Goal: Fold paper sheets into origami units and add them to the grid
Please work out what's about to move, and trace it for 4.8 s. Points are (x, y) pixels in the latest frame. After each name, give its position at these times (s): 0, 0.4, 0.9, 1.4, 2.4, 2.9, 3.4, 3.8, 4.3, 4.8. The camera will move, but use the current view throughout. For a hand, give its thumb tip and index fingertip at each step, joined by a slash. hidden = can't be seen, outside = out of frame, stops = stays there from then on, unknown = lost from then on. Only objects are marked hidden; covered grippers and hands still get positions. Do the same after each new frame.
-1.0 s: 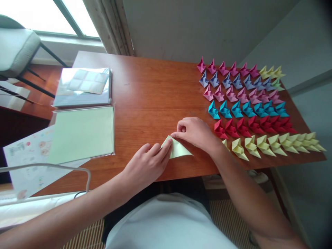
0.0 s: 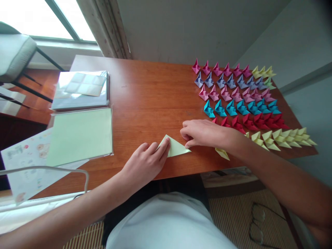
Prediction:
light green folded paper: (173, 147) (174, 148) (172, 148) (171, 151) (174, 140) (173, 140) (174, 139) (174, 142) (176, 148) (175, 149)
left hand: (158, 154)/(169, 145) (159, 154)/(169, 145) (161, 157)/(170, 146) (173, 159)/(173, 138) (175, 154)/(172, 127) (176, 152)/(173, 128) (181, 152)/(176, 128) (183, 154)/(179, 131) (182, 159)/(181, 132) (181, 158)/(180, 133)
right hand: (188, 147)/(190, 142) (197, 152)/(192, 146) (184, 152)/(187, 149) (186, 145)/(185, 146) (184, 131)/(183, 128) (181, 130)/(184, 120) (179, 143)/(175, 146) (177, 142)/(177, 147) (172, 149)/(175, 143) (173, 148)/(174, 142)

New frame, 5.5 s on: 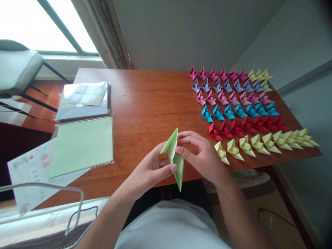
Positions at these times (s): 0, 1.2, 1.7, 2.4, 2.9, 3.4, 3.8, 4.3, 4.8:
light green folded paper: (174, 156) (173, 150) (175, 154) (176, 155) (176, 158) (177, 163) (175, 153) stops
left hand: (179, 165)/(179, 140) (178, 163)/(175, 139) (179, 163)/(178, 142) (181, 167)/(180, 141) (179, 169)/(181, 143) (179, 172)/(184, 146) (177, 165)/(178, 139) (168, 161)/(177, 139) (163, 155)/(172, 142)
right hand: (175, 148)/(174, 147) (177, 151)/(173, 152) (178, 151)/(177, 154) (175, 153)/(178, 155) (175, 157)/(177, 151) (174, 159)/(178, 153) (181, 152)/(175, 151) (180, 152)/(173, 144) (184, 148)/(175, 144)

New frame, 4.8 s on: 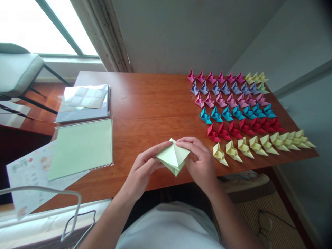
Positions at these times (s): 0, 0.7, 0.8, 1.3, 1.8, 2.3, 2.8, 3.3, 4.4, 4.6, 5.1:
light green folded paper: (173, 156) (170, 157) (172, 160) (172, 167) (172, 166) (174, 171) (169, 165) (167, 161) (167, 152) stops
left hand: (163, 157)/(171, 144) (172, 158)/(168, 147) (174, 161)/(171, 149) (176, 163)/(174, 164) (177, 162)/(174, 166) (178, 167)/(174, 174) (175, 160)/(170, 167) (172, 156)/(169, 163) (160, 154)/(168, 149) (161, 155)/(169, 151) (166, 164)/(168, 156)
right hand: (183, 150)/(174, 146) (184, 152)/(177, 146) (179, 149)/(175, 145) (176, 152)/(175, 156) (181, 144)/(176, 152) (172, 150)/(173, 157) (172, 152)/(178, 162) (175, 151)/(176, 159) (174, 146)/(175, 150) (174, 145)/(173, 145) (169, 144)/(163, 139)

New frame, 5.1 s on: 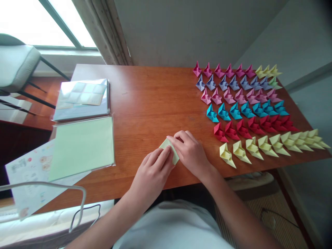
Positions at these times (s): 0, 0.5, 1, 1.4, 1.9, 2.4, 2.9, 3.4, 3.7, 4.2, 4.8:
left hand: (170, 164)/(172, 155) (180, 198)/(177, 172) (165, 158)/(172, 153) (166, 157)/(173, 153) (166, 157)/(173, 153) (166, 156)/(173, 152) (164, 157)/(174, 151) (172, 155)/(173, 154) (170, 155)/(173, 155) (171, 156)/(175, 155) (171, 148)/(171, 137)
right hand: (173, 143)/(167, 138) (174, 143)/(167, 138) (177, 142)/(169, 136) (188, 144)/(181, 142) (188, 146)/(181, 144) (185, 155)/(174, 147) (179, 157)/(173, 156) (179, 153)/(174, 154) (181, 157)/(177, 150) (185, 151)/(181, 153) (179, 146)/(180, 150)

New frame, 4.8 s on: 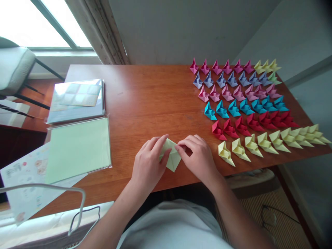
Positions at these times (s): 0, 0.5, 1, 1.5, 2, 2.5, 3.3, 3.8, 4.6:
left hand: (168, 148)/(168, 137) (168, 146)/(167, 137) (167, 146)/(168, 137) (167, 147)/(168, 135) (166, 146)/(168, 140) (183, 172)/(177, 152) (198, 179)/(184, 151) (193, 179)/(179, 152) (156, 178)/(151, 157)
right hand: (177, 146)/(178, 150) (176, 143)/(179, 148) (175, 143)/(178, 148) (173, 141)/(176, 145) (169, 138)/(176, 140) (169, 139)/(176, 141) (174, 135)/(175, 138) (193, 158)/(181, 149) (193, 158)/(182, 150)

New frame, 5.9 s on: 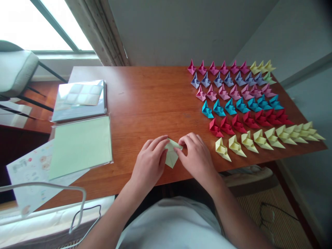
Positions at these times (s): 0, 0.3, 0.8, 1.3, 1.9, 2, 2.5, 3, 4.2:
light green folded paper: (171, 152) (172, 154) (173, 152) (164, 145) (168, 148) (168, 147) (167, 142) stops
left hand: (164, 150)/(171, 142) (168, 149)/(171, 139) (168, 151)/(171, 152) (163, 148)/(163, 146) (158, 154)/(164, 152) (158, 154)/(164, 152) (160, 144)/(162, 139) (160, 147)/(165, 139) (174, 163)/(172, 144)
right hand: (178, 147)/(180, 147) (179, 148)/(179, 150) (177, 150)/(173, 136) (177, 147)/(173, 149) (178, 150)/(172, 150) (178, 152)/(172, 151) (174, 142)/(173, 144) (173, 143)/(174, 144) (171, 136)/(171, 139)

